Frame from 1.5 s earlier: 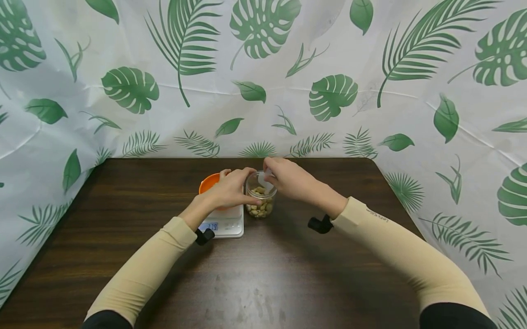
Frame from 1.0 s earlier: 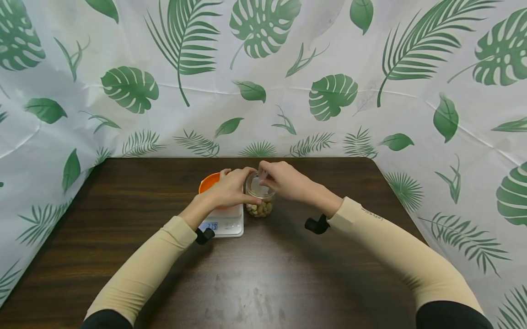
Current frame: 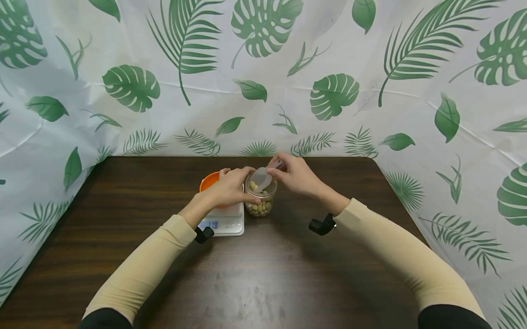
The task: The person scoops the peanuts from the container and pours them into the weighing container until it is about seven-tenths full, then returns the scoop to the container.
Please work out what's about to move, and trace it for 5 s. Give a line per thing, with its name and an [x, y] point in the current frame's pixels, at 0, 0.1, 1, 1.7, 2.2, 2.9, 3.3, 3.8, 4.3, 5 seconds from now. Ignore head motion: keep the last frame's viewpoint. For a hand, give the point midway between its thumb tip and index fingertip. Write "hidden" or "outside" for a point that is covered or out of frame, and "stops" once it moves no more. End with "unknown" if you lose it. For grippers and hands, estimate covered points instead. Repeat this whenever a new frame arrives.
translucent plastic scoop: [263, 176] [265, 175] [270, 174] [275, 170] [274, 167] [264, 166] [257, 169] [252, 170] [260, 165] [271, 166]
left hand: [268, 186] [267, 185] [267, 185] [267, 186] [264, 184] [240, 184] [230, 188] [228, 189] [226, 189] [237, 181]
right hand: [277, 170] [279, 168] [291, 168] [299, 166] [298, 162] [288, 161] [279, 162] [273, 163] [282, 158] [293, 158]

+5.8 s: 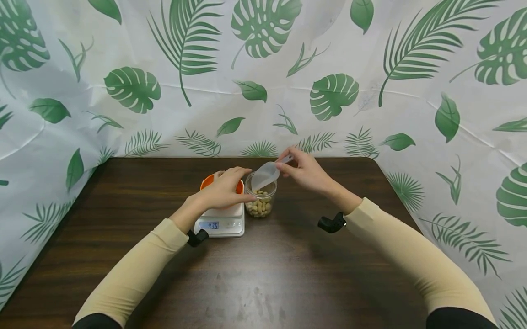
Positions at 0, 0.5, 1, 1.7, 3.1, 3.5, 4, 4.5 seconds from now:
translucent plastic scoop: [268, 173] [266, 179] [263, 182] [260, 185] [267, 174] [270, 174] stops
right hand: [286, 163] [281, 170] [273, 176] [268, 183] [285, 166] [291, 167] [292, 169] [297, 169]

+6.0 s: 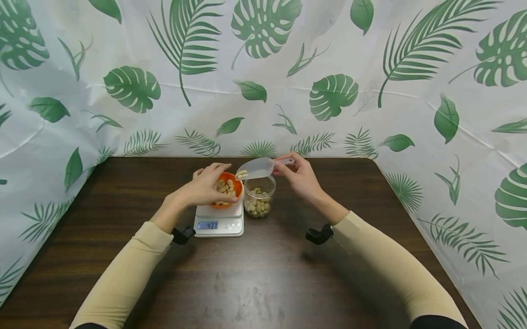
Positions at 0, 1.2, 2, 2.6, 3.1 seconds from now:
translucent plastic scoop: [261, 167] [254, 169] [275, 167] [266, 180] [264, 184]
left hand: [243, 181] [227, 188] stops
right hand: [285, 162] [276, 163] [298, 160] [285, 171] [279, 178]

